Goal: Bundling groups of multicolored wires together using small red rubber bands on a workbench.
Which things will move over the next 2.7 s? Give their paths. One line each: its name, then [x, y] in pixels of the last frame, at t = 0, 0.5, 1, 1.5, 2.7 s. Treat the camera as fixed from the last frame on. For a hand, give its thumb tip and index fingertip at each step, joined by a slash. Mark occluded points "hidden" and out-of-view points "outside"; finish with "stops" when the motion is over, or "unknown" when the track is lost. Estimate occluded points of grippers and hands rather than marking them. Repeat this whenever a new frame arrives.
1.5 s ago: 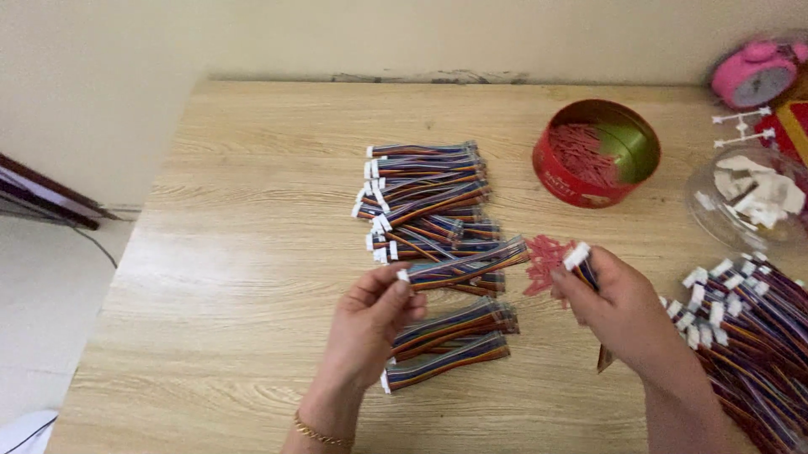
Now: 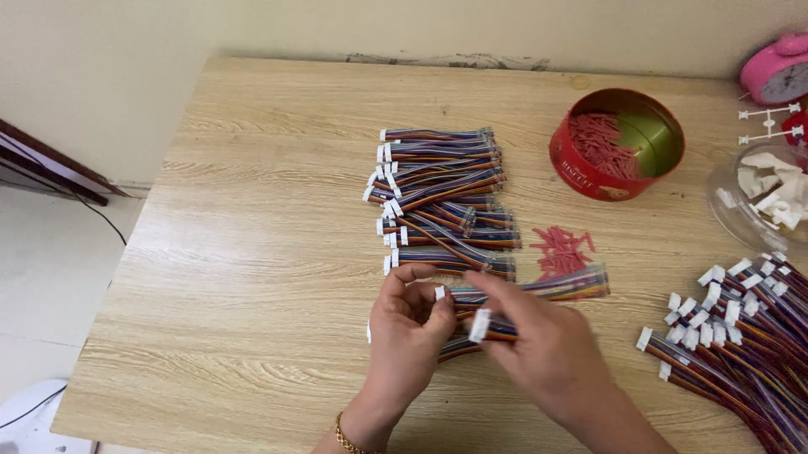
multicolored wire bundle with white connector: [524, 289] [538, 292] [551, 287] [546, 289] [542, 290]
left hand: [449, 296]/[435, 273] [454, 304]/[438, 274] [457, 304]/[441, 273] [461, 310]/[443, 273] [460, 307]/[452, 288]
right hand: [477, 344]/[470, 272] [483, 343]/[463, 287] [485, 340]/[469, 285] [488, 344]/[468, 298] [488, 347]/[464, 297]

